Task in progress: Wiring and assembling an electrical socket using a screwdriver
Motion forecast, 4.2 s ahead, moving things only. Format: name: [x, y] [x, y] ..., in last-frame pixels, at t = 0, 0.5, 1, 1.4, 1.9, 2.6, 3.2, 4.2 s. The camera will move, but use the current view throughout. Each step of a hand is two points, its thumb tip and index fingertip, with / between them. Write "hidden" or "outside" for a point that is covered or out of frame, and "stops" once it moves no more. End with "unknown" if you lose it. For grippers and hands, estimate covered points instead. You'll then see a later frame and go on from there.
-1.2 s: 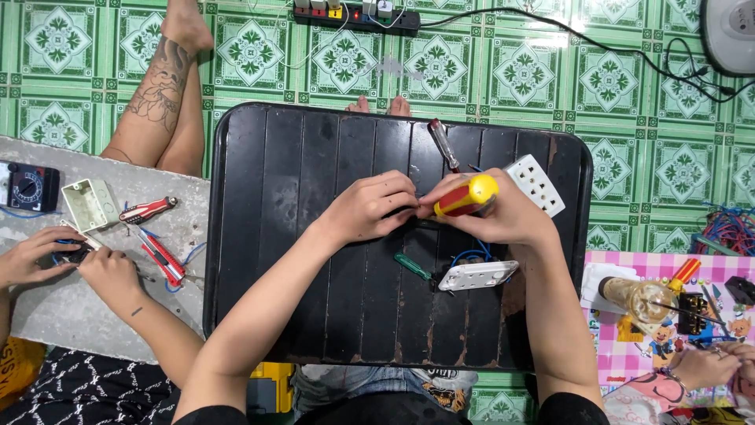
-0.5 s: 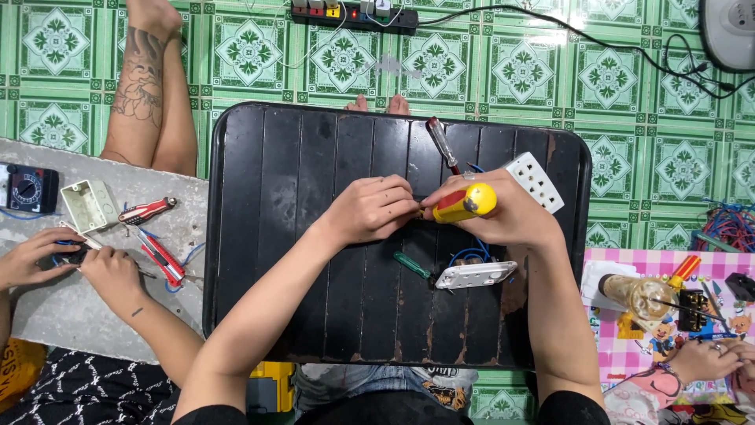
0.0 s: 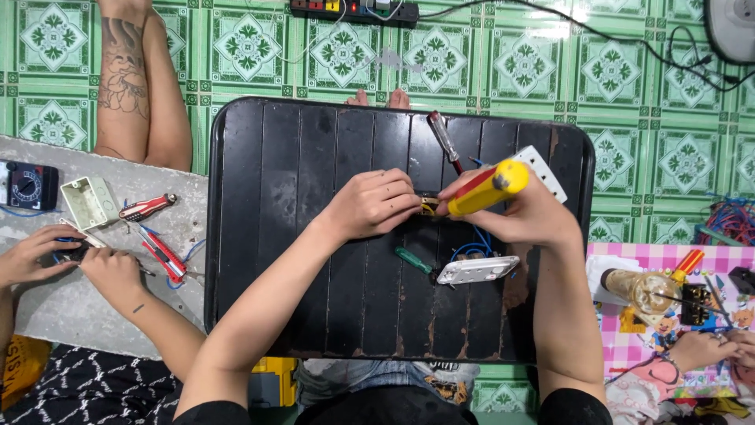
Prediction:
large yellow and red screwdriver: [481, 191] [553, 188] [544, 194] [551, 195] [564, 193] [566, 192] [570, 209] [525, 201]
black switch base with brass terminals: [427, 205] [441, 211] [436, 212] [436, 212] [435, 213] [433, 212] [438, 219] [437, 219]
short yellow wire: [426, 209] [425, 211] [423, 212] [423, 212] [423, 211] [408, 179] hidden hidden
left hand: [422, 200]/[418, 202] [422, 205]/[417, 202] [419, 207]/[413, 204] [418, 205]/[414, 205] [418, 202]/[415, 203] [398, 172]/[399, 172] [451, 228]/[451, 202] [441, 225]/[453, 207]
right hand: [455, 220]/[444, 195] [507, 215]/[517, 192] [499, 217]/[509, 196] [503, 221]/[514, 202] [517, 215]/[529, 198] [514, 210]/[531, 191] [507, 210]/[534, 194] [481, 208]/[506, 190]

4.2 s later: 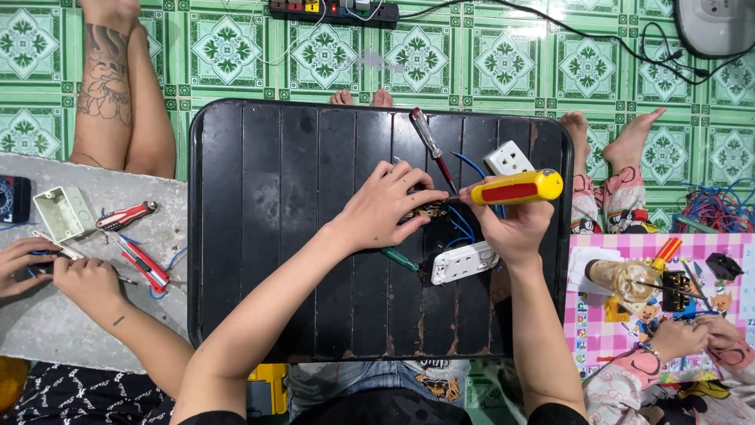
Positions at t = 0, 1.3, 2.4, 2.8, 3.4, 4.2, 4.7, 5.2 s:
large yellow and red screwdriver: [510, 189] [505, 191] [475, 160] [451, 169] [449, 181] [457, 179] [475, 195] [546, 196]
black switch base with brass terminals: [425, 210] [424, 211] [413, 207] [409, 206] [410, 206] [417, 209] [429, 216] [436, 215]
left hand: [428, 216]/[440, 197] [428, 216]/[440, 197] [416, 216]/[428, 192] [414, 215]/[427, 188] [414, 215]/[423, 190] [421, 216]/[437, 190] [437, 226]/[447, 205] [433, 222]/[455, 197]
right hand: [467, 197]/[491, 178] [459, 210]/[483, 176] [461, 207]/[482, 175] [467, 210]/[474, 180] [463, 212]/[473, 187] [473, 211]/[477, 187] [466, 210]/[475, 208] [482, 212]/[495, 193]

